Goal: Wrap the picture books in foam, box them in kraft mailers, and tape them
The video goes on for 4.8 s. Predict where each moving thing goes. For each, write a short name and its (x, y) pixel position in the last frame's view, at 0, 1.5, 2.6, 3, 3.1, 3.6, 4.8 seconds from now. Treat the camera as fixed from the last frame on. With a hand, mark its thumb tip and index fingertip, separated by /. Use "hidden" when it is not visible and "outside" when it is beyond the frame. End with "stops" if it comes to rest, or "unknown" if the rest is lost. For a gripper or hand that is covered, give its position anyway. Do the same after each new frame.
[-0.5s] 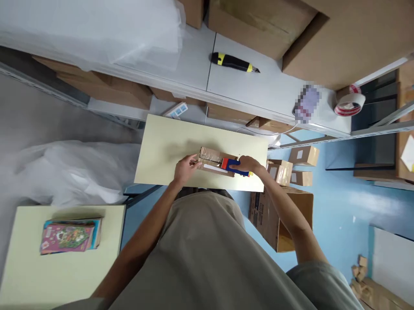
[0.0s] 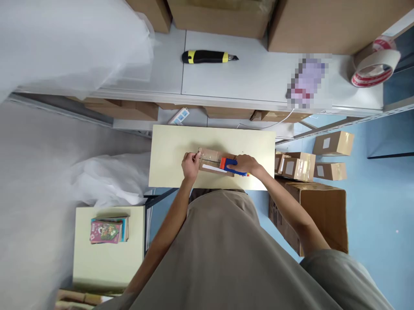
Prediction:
small kraft mailer box with white label: (215, 161) (215, 166) (215, 167) (215, 167) (214, 168) (213, 158) (200, 157)
orange and blue tape dispenser: (234, 166) (260, 185) (246, 172) (241, 166) (240, 166) (242, 164) (215, 209)
left hand: (198, 153)/(198, 158) (198, 156)/(198, 161) (196, 159)/(196, 163) (199, 168)/(196, 165) (199, 168)/(196, 165) (193, 166)/(192, 160) (198, 205)/(202, 197)
right hand: (227, 168)/(236, 167) (254, 185)/(264, 189) (239, 174)/(243, 172) (239, 164)/(240, 172) (239, 164)/(240, 172) (240, 165)/(239, 169) (213, 216)/(220, 211)

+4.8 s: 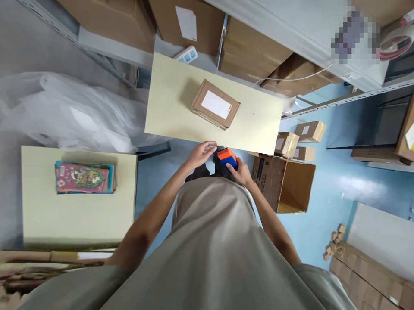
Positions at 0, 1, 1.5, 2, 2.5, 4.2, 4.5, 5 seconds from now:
orange and blue tape dispenser: (228, 158) (252, 156) (251, 154) (254, 145) (247, 135) (240, 139) stops
left hand: (217, 148)/(218, 145) (245, 150)/(241, 148) (242, 149)/(240, 149) (231, 138)/(231, 138) (216, 129)/(216, 129) (219, 120)/(213, 115) (228, 103)/(206, 100) (231, 105)/(209, 96)
right hand: (227, 163)/(231, 162) (254, 161)/(254, 149) (253, 158)/(253, 148) (256, 151)/(260, 144) (246, 140)/(251, 132) (238, 145)/(241, 138) stops

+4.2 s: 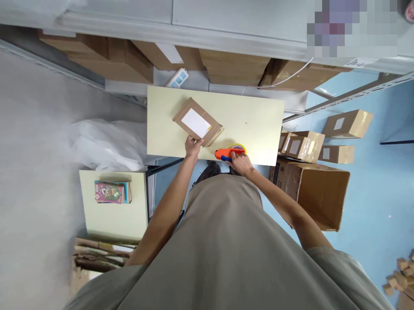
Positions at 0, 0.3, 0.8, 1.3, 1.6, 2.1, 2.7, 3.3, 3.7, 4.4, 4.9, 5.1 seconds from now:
small kraft mailer box with white label: (197, 122) (197, 121) (199, 122) (203, 123) (210, 127) (207, 134) (201, 137) (203, 143) (205, 145) (202, 140) (196, 128) (197, 129)
orange and blue tape dispenser: (230, 153) (229, 151) (231, 150) (260, 136) (244, 129) (232, 139) (244, 148) (232, 150) (247, 148) (239, 133) (228, 120) (229, 120)
left hand: (205, 137)/(200, 132) (213, 118)/(193, 119) (216, 120)/(193, 116) (220, 129)/(198, 117) (221, 143)/(209, 120) (219, 128)/(202, 115) (220, 138)/(207, 120) (222, 153)/(222, 135) (223, 155)/(225, 138) (218, 156)/(228, 141) (210, 147)/(219, 141) (212, 134)/(216, 131)
right hand: (226, 161)/(232, 152) (225, 159)/(229, 150) (228, 159)/(231, 151) (257, 144)/(261, 138) (241, 136)/(243, 128) (230, 148)/(231, 140) (241, 157)/(243, 148) (234, 158)/(230, 152) (252, 154)/(246, 147) (236, 139)/(240, 132) (220, 124)/(228, 124) (226, 123)/(235, 124)

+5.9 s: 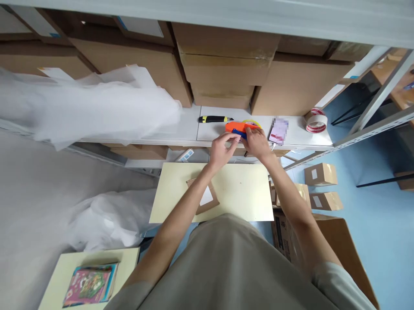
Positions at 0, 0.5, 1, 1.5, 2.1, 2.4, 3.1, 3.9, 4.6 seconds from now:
small kraft mailer box with white label: (204, 195) (204, 195) (205, 193) (234, 186) (239, 191) (240, 190) (242, 183) (238, 190) (247, 196)
left hand: (239, 137)/(241, 138) (211, 172)/(215, 169) (213, 176)/(208, 176) (220, 180)/(219, 181) (228, 190)/(224, 195) (227, 188)/(223, 194) (224, 190)/(225, 190) (222, 203)/(224, 195) (231, 192)/(231, 193)
right hand: (240, 137)/(244, 130) (241, 162)/(240, 161) (219, 205)/(220, 205) (252, 194)/(250, 193) (253, 192)/(253, 202) (254, 192)/(258, 203) (256, 198)/(254, 197) (250, 208)/(249, 200) (262, 197)/(260, 205)

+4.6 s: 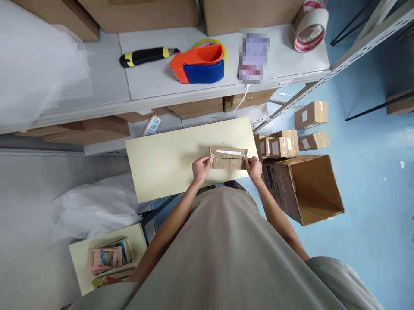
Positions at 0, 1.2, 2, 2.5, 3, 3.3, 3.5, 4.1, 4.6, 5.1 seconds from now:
small kraft mailer box with white label: (228, 158) (231, 156) (233, 153) (237, 154) (239, 155) (239, 155) (245, 158) (293, 174) (322, 184) (309, 172)
left hand: (210, 158)/(211, 158) (216, 153)/(215, 152) (217, 151)/(216, 151) (222, 157)/(220, 158) (224, 159)/(223, 159) (224, 159)/(223, 160) (230, 160)/(228, 159) (284, 168)/(282, 166) (316, 178)/(317, 174) (306, 177)/(305, 172)
right hand: (244, 156)/(244, 164) (248, 159)/(247, 168) (250, 155)/(250, 163) (254, 149)/(253, 156) (256, 149)/(255, 156) (256, 149)/(257, 157) (264, 156)/(263, 163) (306, 186)/(298, 190) (327, 193)/(319, 195) (311, 187)/(307, 190)

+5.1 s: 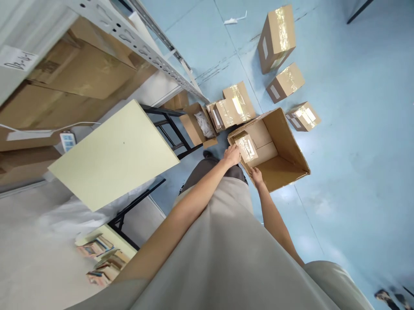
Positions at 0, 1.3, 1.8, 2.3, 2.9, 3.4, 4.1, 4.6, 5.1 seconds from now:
peach picture book: (96, 277) (96, 277) (96, 277) (96, 277) (96, 277) (105, 276) outside (23, 296) outside
left hand: (240, 154)/(241, 148) (105, 243)/(119, 229) (90, 290)/(101, 275) (64, 309)/(78, 294) (89, 302)/(96, 295) (104, 287)/(111, 283) outside outside/(27, 307) outside
right hand: (248, 165)/(248, 167) (115, 219)/(126, 204) (68, 280)/(82, 262) (51, 299)/(69, 282) (74, 296)/(84, 284) (101, 279)/(101, 276) (72, 302)/(80, 292) (6, 309)/(19, 294) outside

